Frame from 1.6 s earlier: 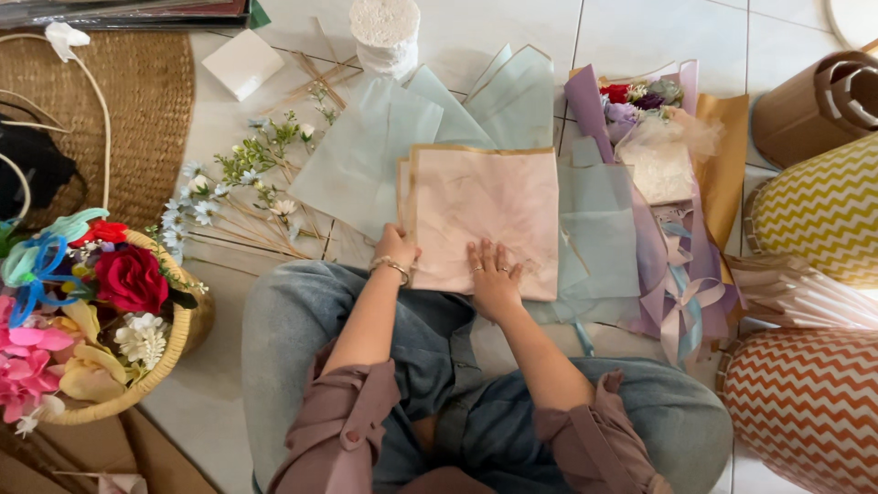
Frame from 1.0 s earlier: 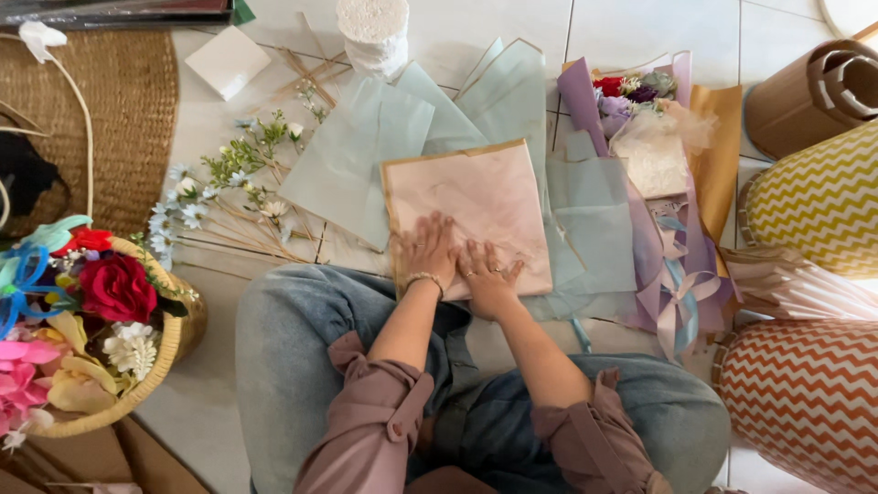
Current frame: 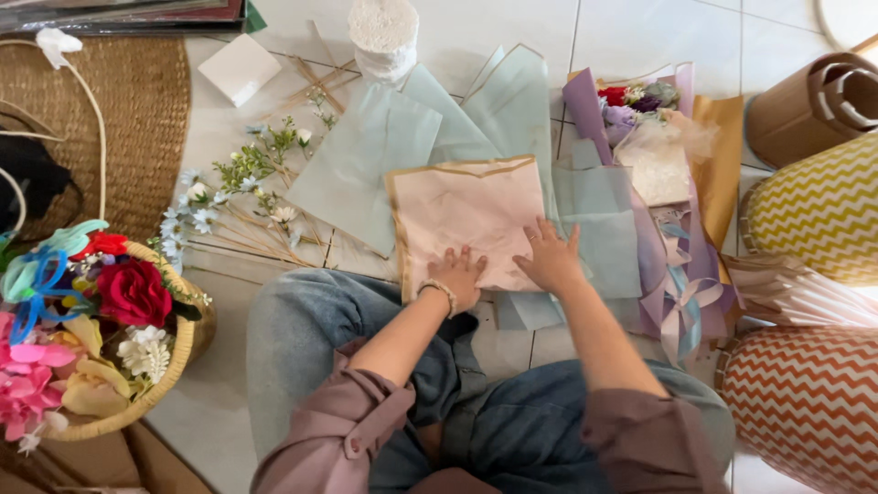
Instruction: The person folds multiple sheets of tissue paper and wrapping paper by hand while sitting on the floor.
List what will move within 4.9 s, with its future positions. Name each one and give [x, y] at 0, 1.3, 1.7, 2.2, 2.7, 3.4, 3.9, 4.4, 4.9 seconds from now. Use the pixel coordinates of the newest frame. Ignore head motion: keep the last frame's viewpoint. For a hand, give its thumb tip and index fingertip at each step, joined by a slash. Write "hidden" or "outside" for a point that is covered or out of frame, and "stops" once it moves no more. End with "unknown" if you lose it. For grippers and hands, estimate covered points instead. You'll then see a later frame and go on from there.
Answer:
pink wrapping paper with gold border: [466, 226] [493, 237] [501, 234] [563, 195] [548, 230] [519, 208] [474, 228] [480, 199] [480, 196]
left hand: [483, 295]/[491, 263] [447, 218]/[451, 231] [448, 273]/[444, 257] [467, 222]/[442, 195] [463, 252]/[461, 207] [458, 233]/[445, 234] [418, 237]/[433, 231] [426, 211]/[418, 220] [422, 191]/[415, 207]
right hand: [511, 270]/[523, 235] [539, 273]/[542, 263] [540, 271]/[549, 248] [611, 248]/[616, 221] [611, 270]/[617, 243] [594, 223]/[579, 221] [544, 274]/[525, 249] [542, 230]/[544, 238] [546, 213]/[545, 232]

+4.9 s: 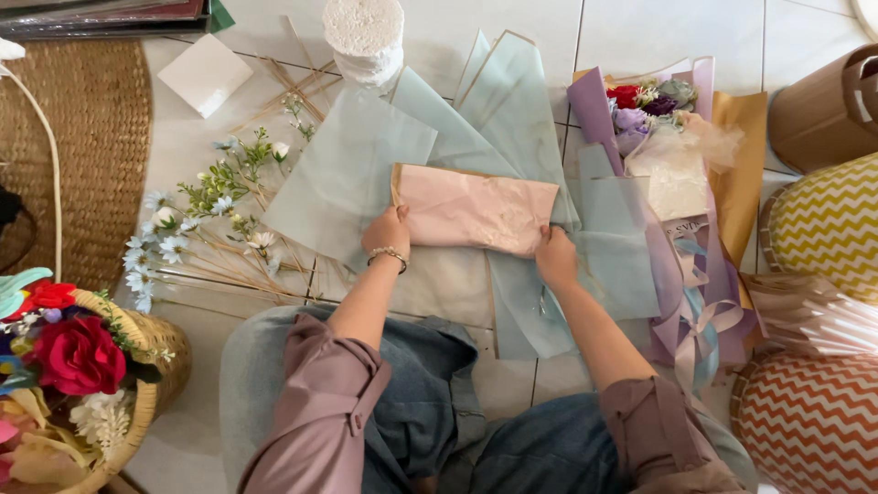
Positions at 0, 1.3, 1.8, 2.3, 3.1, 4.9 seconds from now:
pink wrapping paper with gold border: [473, 210] [474, 211] [471, 209] [474, 210] [494, 198] [448, 406]
left hand: [408, 207]/[402, 223] [407, 210]/[403, 227] [473, 225]/[487, 194] [492, 230]/[476, 185] [494, 183]/[495, 175] [421, 396]/[421, 374]
right hand: [546, 228]/[545, 248] [474, 236]/[471, 202] [475, 241]/[476, 210] [486, 240]/[501, 189] [533, 200]/[597, 167] [636, 324]/[566, 324]

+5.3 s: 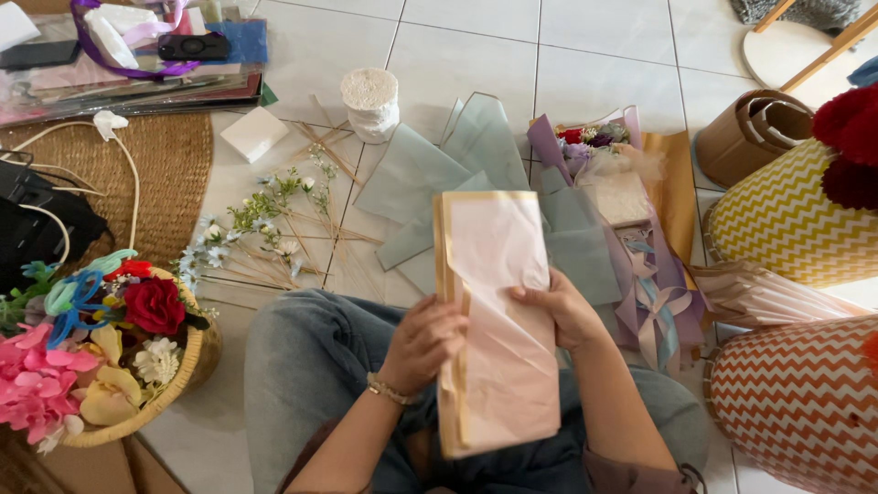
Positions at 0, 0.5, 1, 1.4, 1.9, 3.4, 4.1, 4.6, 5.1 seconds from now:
pink wrapping paper with gold border: [495, 322] [523, 260] [544, 244] [558, 241] [511, 269] [496, 335] [477, 331] [490, 295] [471, 257]
left hand: [468, 348]/[470, 347] [490, 310]/[451, 289] [492, 321]/[472, 315] [470, 308]/[454, 298] [518, 300]/[443, 233] [437, 300]/[449, 294] [441, 300]/[434, 277] [404, 295]/[427, 276] [449, 309]/[420, 254]
right hand: [513, 299]/[513, 278] [531, 269]/[549, 250] [556, 252]/[575, 237] [570, 246]/[589, 235] [524, 269]/[541, 253] [527, 296]/[518, 291] [495, 307]/[489, 285] [522, 286]/[517, 271] [495, 293]/[499, 271]

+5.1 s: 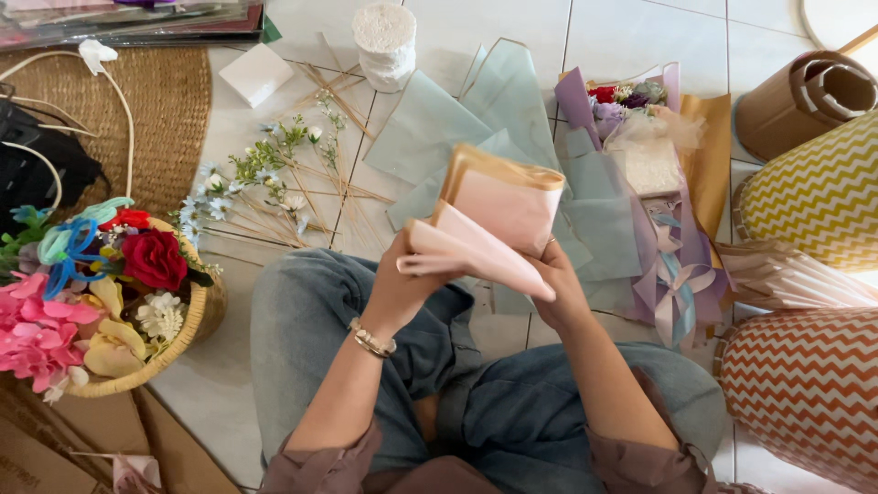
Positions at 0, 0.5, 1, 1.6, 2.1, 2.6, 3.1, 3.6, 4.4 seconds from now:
pink wrapping paper with gold border: [490, 226] [480, 243] [493, 254] [480, 272] [482, 278] [478, 249] [475, 257] [487, 253] [474, 241]
left hand: [465, 283]/[435, 221] [470, 243]/[441, 222] [480, 247]/[444, 245] [459, 244]/[431, 232] [468, 261]/[436, 225] [450, 233]/[435, 231] [441, 230]/[435, 239] [443, 236]/[450, 244] [437, 217]/[432, 214]
right hand: [512, 265]/[518, 242] [512, 280]/[506, 258] [534, 249]/[532, 227] [518, 252]/[523, 249] [517, 254]/[532, 268] [532, 253]/[535, 229] [507, 263]/[520, 266] [517, 234]/[515, 244] [494, 262]/[508, 267]

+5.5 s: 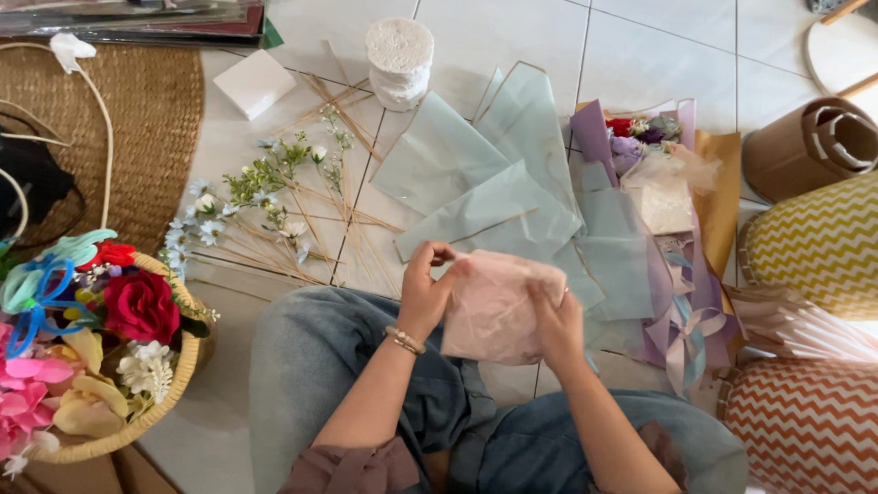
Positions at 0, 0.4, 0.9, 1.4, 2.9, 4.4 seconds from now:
pink wrapping paper with gold border: [499, 307] [500, 311] [497, 317] [499, 322] [483, 279] [494, 279]
left hand: [466, 265]/[453, 265] [470, 270]/[479, 261] [480, 280]/[469, 285] [488, 285]/[477, 263] [449, 262]/[444, 273] [461, 268]/[445, 252]
right hand: [535, 292]/[537, 301] [540, 286]/[539, 295] [526, 282]/[526, 294] [531, 280]/[534, 281] [514, 289]/[519, 277] [536, 299]/[543, 279]

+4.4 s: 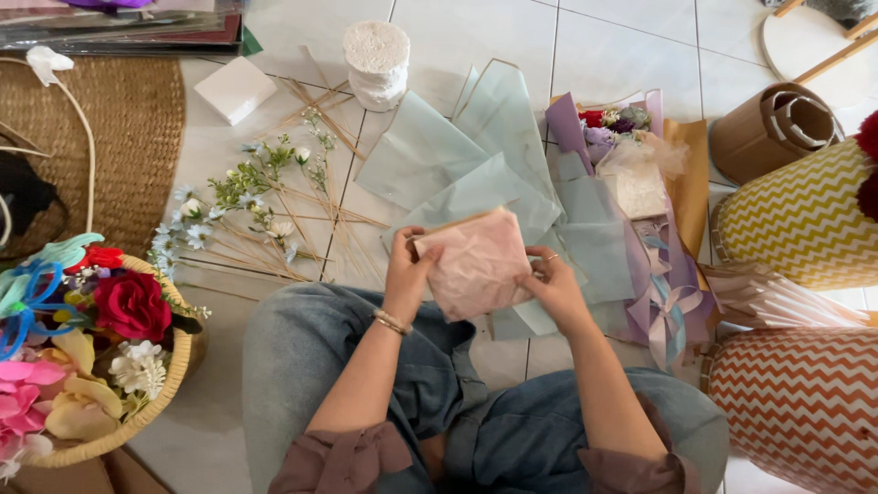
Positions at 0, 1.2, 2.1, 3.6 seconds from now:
pink wrapping paper with gold border: [476, 263] [478, 287] [821, 440] [769, 475]
left hand: [443, 253]/[427, 239] [439, 258]/[436, 277] [388, 262]/[421, 269] [477, 330]/[473, 314]
right hand: [517, 280]/[524, 262] [510, 276]/[516, 267] outside [703, 448]/[749, 463]

